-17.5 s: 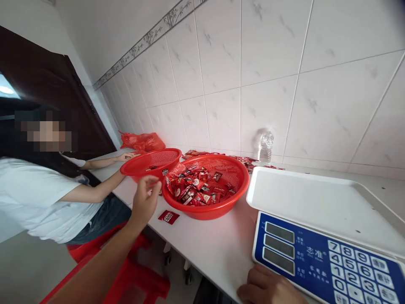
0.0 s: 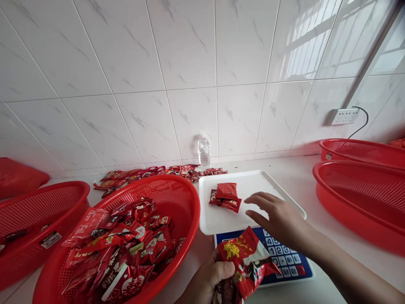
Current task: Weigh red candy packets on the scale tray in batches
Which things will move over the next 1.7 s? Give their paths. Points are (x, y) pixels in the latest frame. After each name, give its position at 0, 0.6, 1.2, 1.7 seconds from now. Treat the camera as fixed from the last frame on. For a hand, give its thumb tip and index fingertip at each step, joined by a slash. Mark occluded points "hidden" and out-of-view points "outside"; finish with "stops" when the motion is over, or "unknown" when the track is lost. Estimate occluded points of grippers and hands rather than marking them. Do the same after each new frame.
small red candy packet: (227, 191) (227, 189) (227, 190) (241, 191)
left hand: (236, 263)/(246, 241) (236, 269)/(251, 246) (239, 273)/(248, 245) (240, 273)/(249, 263)
right hand: (250, 212)/(245, 207) (238, 188)/(238, 193) (235, 188)/(232, 190) (252, 184)/(248, 183)

